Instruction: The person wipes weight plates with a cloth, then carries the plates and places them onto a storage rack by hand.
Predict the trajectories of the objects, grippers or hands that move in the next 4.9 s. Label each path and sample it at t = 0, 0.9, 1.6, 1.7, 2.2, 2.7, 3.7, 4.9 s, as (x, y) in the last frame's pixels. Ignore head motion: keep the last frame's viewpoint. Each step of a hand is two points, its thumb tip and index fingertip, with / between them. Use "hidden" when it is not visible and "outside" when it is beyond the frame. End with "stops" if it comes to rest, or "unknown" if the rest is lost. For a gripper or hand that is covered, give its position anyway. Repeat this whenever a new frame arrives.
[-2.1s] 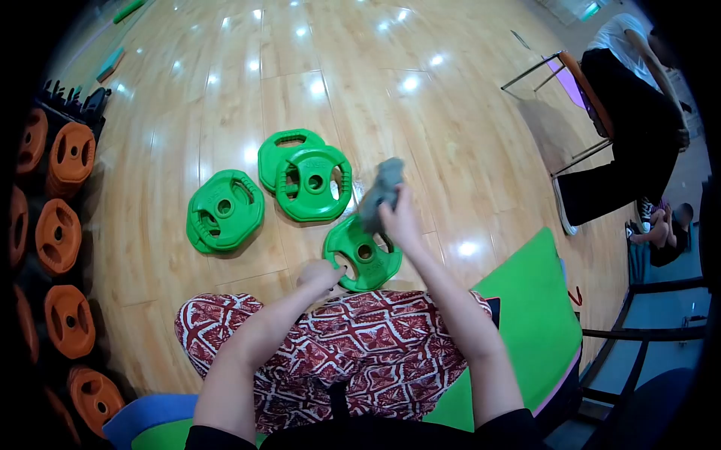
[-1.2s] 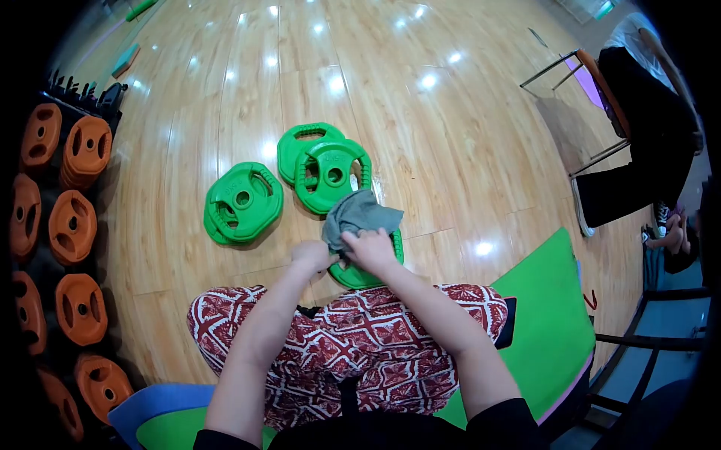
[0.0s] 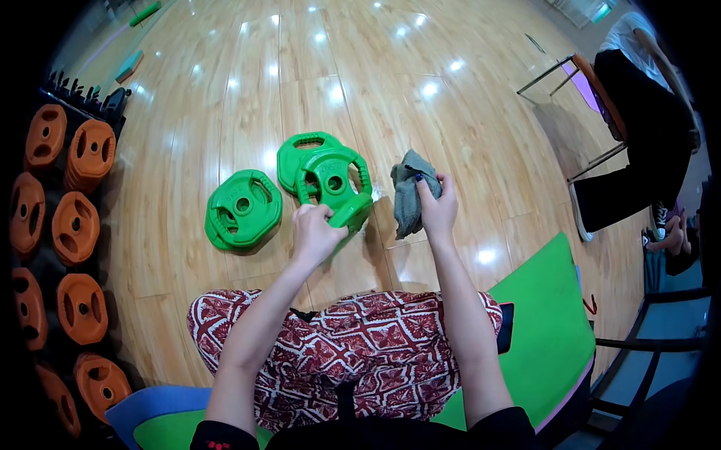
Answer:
green weight plate: (346, 220) (337, 231) (359, 226) (355, 227) (351, 231) (333, 247) (352, 226) (360, 238)
gray cloth: (412, 192) (391, 235) (386, 214) (391, 217) (363, 214) (359, 227) (377, 206) (383, 210)
left hand: (340, 229)/(330, 220) (325, 249)/(320, 227) (357, 242)/(353, 225) (350, 241)/(346, 224) (355, 243)/(351, 225) (304, 267)/(312, 244) (342, 243)/(339, 217) (348, 256)/(343, 237)
right hand: (422, 179)/(433, 175) (396, 219)/(410, 214) (396, 210)/(404, 199) (395, 207)/(405, 199) (368, 208)/(375, 203) (368, 221)/(377, 219) (384, 196)/(390, 189) (401, 193)/(403, 194)

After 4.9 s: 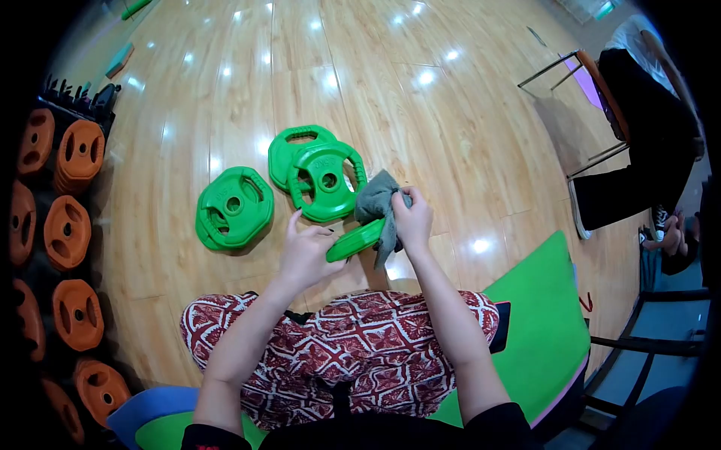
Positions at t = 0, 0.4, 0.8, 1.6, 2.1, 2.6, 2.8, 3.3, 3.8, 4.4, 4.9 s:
green weight plate: (355, 241) (346, 242) (352, 235) (342, 249) (339, 239) (336, 241) (335, 241) (346, 235) (338, 240) (352, 231) (348, 239)
gray cloth: (379, 210) (374, 200) (373, 209) (366, 226) (351, 222) (362, 213) (341, 206) (377, 210) (355, 218) (364, 199) (362, 220)
left hand: (342, 259)/(337, 240) (335, 259)/(332, 241) (345, 255)/(341, 229) (328, 268)/(323, 252) (337, 256)/(329, 240) (315, 258)/(313, 241) (329, 257)/(323, 241) (323, 254)/(321, 237) (342, 254)/(335, 238) (351, 249)/(343, 217) (346, 257)/(341, 234)
right hand: (398, 193)/(400, 194) (371, 207)/(376, 204) (375, 208)/(381, 204) (372, 209)/(376, 207) (361, 214)/(365, 204) (373, 210)/(379, 206) (343, 219)/(349, 210) (383, 197)/(388, 192) (322, 236)/(326, 227) (371, 194)/(377, 188) (338, 227)/(342, 218)

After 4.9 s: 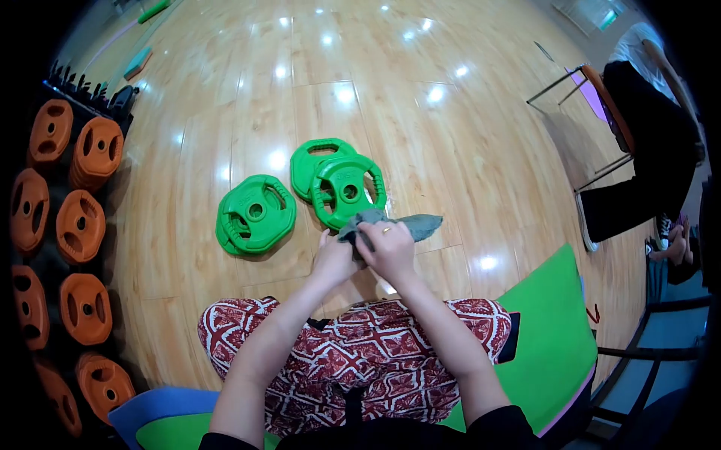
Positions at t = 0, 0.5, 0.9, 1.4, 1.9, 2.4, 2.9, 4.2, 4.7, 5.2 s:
green weight plate: (368, 247) (387, 239) (373, 241) (379, 239) (370, 246) (366, 227) (360, 230) (365, 235) stops
gray cloth: (385, 228) (415, 217) (398, 214) (400, 213) (390, 216) (414, 223) (416, 218) (349, 238) (354, 242) (368, 213)
left hand: (367, 265)/(362, 243) (367, 264)/(363, 239) (376, 257)/(373, 234) (375, 256)/(372, 235) (361, 265)/(359, 240) (336, 241)/(331, 221) (331, 234)/(324, 213) (348, 256)/(356, 239) (345, 245)/(354, 224) (361, 207)/(369, 191)
right hand: (362, 234)/(367, 227) (436, 203)/(436, 204) (386, 220)/(393, 207) (413, 202)/(421, 193) (393, 220)/(401, 206) (426, 212)/(435, 208) (425, 206)/(431, 194) (369, 256)/(367, 239) (373, 240)/(368, 225) (373, 211)/(386, 192)

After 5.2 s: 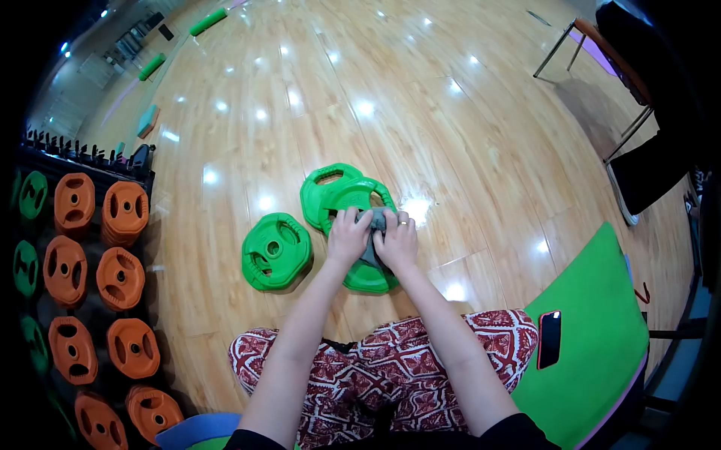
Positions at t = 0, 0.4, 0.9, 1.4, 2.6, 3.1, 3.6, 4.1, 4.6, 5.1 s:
gray cloth: (374, 235) (362, 294) (379, 255) (343, 249) (394, 260) (345, 272) (345, 274) (392, 273) (330, 293) (395, 281)
left hand: (368, 229)/(371, 213) (356, 296)/(359, 277) (364, 243)/(371, 230) (319, 231)/(322, 213) (382, 252)/(387, 240) (326, 258)/(329, 247) (315, 266)/(320, 255) (389, 276)/(393, 270) (308, 287)/(307, 276) (401, 290)/(400, 283)
right hand: (380, 231)/(389, 211) (372, 302)/(373, 277) (399, 247)/(403, 226) (361, 235)/(352, 217) (414, 257)/(416, 241) (374, 258)/(365, 245) (354, 275)/(349, 259) (415, 266)/(415, 254) (351, 303)/(337, 291) (425, 262)/(420, 255)

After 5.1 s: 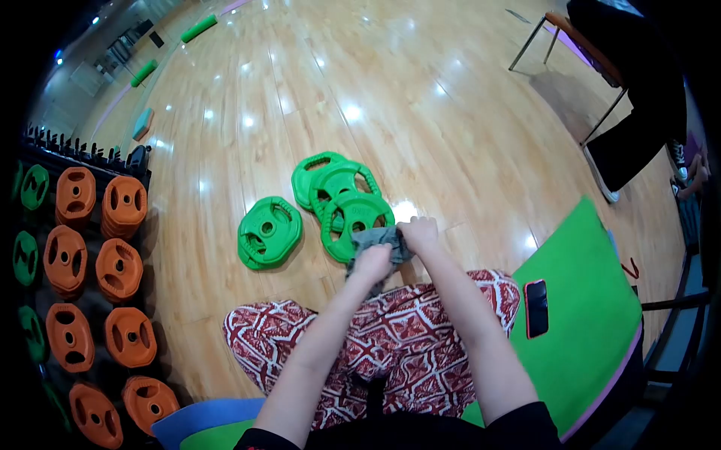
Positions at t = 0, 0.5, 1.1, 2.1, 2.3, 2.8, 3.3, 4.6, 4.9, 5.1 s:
gray cloth: (380, 247) (390, 223) (428, 224) (431, 219) (431, 219) (431, 219) (431, 219) (338, 209) (346, 217) (351, 209)
left hand: (387, 260)/(386, 255) (384, 250)/(385, 247) (324, 229)/(317, 226) (328, 244)/(334, 239) (335, 249)/(342, 244) (329, 249)/(328, 230) (329, 233)/(319, 220) (347, 277)/(345, 261) (346, 267)/(345, 255) (347, 262)/(345, 251)
right hand: (408, 234)/(404, 229) (403, 240)/(408, 223) (456, 211)/(460, 208) (385, 245)/(382, 245) (390, 247)/(386, 245) (393, 240)/(388, 230) (384, 223)/(384, 202) (345, 208)/(353, 193) (320, 222)/(323, 204) (356, 199)/(365, 193)

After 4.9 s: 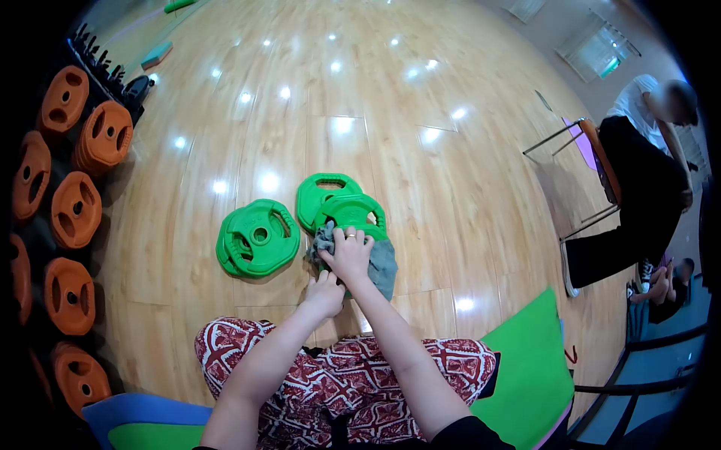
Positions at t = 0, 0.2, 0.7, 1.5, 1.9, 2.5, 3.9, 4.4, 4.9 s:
gray cloth: (357, 256) (357, 246) (367, 242) (373, 243) (393, 238) (395, 251) (389, 243) (393, 246) (393, 249)
left hand: (338, 304)/(337, 290) (341, 300)/(340, 287) (328, 278)/(316, 278) stops
right hand: (327, 251)/(337, 235) (367, 239)/(378, 236) (325, 231)/(335, 232) (329, 231)/(336, 236) (369, 211)/(370, 221) (402, 219)/(403, 228) (375, 217)/(378, 227) (372, 241)/(376, 246) (402, 252)/(403, 259)

